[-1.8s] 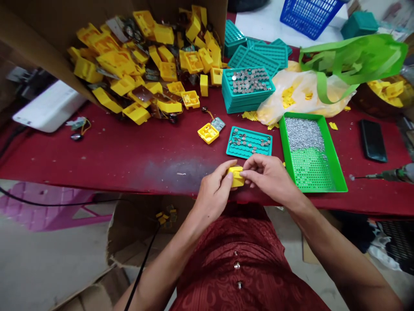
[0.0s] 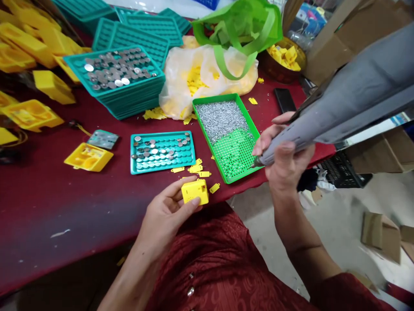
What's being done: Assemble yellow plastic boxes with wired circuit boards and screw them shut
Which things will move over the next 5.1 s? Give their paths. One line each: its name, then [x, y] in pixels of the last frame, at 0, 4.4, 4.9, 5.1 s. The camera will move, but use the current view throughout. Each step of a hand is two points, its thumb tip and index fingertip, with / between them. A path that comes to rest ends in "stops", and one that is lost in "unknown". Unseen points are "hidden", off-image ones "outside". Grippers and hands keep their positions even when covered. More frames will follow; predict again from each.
grey electric screwdriver: [330, 112] hidden [294, 140] [294, 140]

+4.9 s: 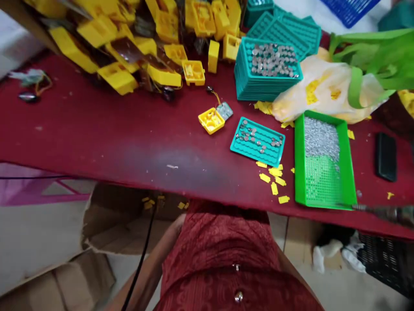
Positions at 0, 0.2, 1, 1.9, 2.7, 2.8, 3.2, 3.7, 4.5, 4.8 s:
yellow plastic box: [211, 120] [211, 120] [214, 122] [193, 173] [216, 174] [231, 181] [231, 161] [238, 167] [253, 177] [235, 185]
circuit board with wired speaker: [224, 111] [224, 111] [224, 111] [222, 165] [230, 156] [223, 156] [223, 148] [233, 155] [239, 162] [245, 164]

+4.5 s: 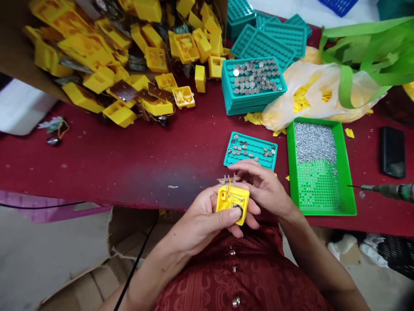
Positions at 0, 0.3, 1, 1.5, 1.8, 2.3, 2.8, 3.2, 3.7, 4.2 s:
yellow plastic box: [232, 204] [220, 210] [205, 199] [215, 202] [219, 200] [229, 199] [232, 196] [238, 197] [241, 193] [258, 197]
circuit board with wired speaker: [228, 179] [232, 183] [206, 220] [222, 206] [224, 205] [232, 206] [234, 198] [239, 198] [241, 194] [258, 198]
left hand: [248, 214]/[253, 197] [235, 218]/[242, 200] [210, 210]/[217, 187] [219, 206]/[224, 185] [225, 218]/[229, 184] [242, 215]/[242, 182] [239, 195]/[239, 176] [246, 195]/[245, 177] [246, 190]/[246, 175] [272, 192]/[269, 180]
right hand: [235, 183]/[227, 171] [240, 179]/[238, 175] [221, 221]/[209, 227] [234, 207]/[224, 205] [235, 201]/[225, 201] [243, 202]/[235, 208] [248, 197]/[241, 195] [250, 198]/[246, 200] [258, 199]/[252, 193] unknown

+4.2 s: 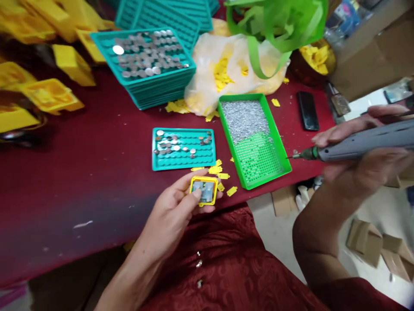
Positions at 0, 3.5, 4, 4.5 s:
yellow plastic box: [203, 191] [231, 202] [211, 197] [139, 197]
circuit board with wired speaker: [204, 192] [233, 203] [215, 198] [130, 199]
left hand: [214, 182]/[215, 169] [236, 202]/[244, 191] [213, 198]/[216, 181] [147, 200]/[158, 172]

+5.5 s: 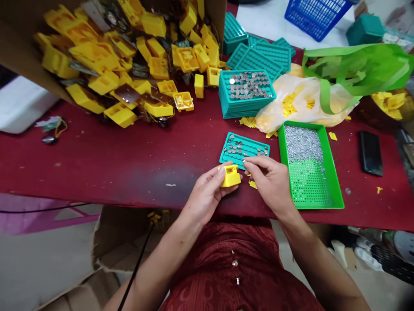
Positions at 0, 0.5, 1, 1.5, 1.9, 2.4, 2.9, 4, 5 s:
yellow plastic box: [230, 176] [223, 175] [220, 163] [221, 172] [222, 175] [217, 175] [223, 175] [231, 179] [241, 194]
silver button battery: [245, 161] [238, 174] [232, 188] [229, 173] [224, 175] hidden hidden hidden hidden
silver button battery: hidden hidden hidden hidden hidden hidden [247, 151] [233, 181] hidden
left hand: [229, 169]/[235, 165] [225, 168]/[230, 163] [217, 154]/[223, 151] [221, 168]/[224, 160] [226, 174]/[226, 165] [219, 170]/[219, 164] [226, 173]/[224, 163] [238, 188]/[235, 170] [251, 201]/[246, 182]
right hand: [245, 163]/[239, 162] [226, 169]/[225, 175] [237, 186]/[233, 189] [232, 174]/[229, 176] [228, 173]/[234, 176] [245, 153]/[241, 156] [249, 152]/[244, 155] [237, 181]/[238, 185] [251, 187]/[249, 191]

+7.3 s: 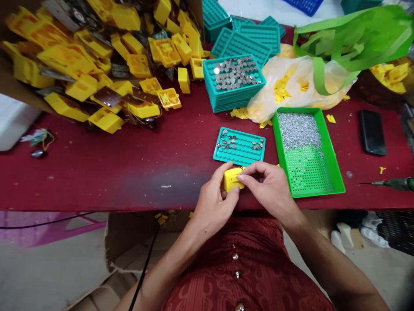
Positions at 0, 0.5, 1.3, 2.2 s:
grey electric screwdriver: [404, 184] [404, 184] outside outside
yellow plastic box: [234, 179] [233, 184] [252, 185] [265, 182]
small yellow battery cover: [235, 179] [233, 181] [251, 183] [263, 180]
left hand: [238, 184]/[235, 164] [236, 185]/[237, 171] [262, 190]/[252, 174] [277, 186]/[265, 172]
right hand: [239, 175]/[240, 177] [236, 181]/[236, 177] outside/[413, 138] [363, 159]/[351, 148]

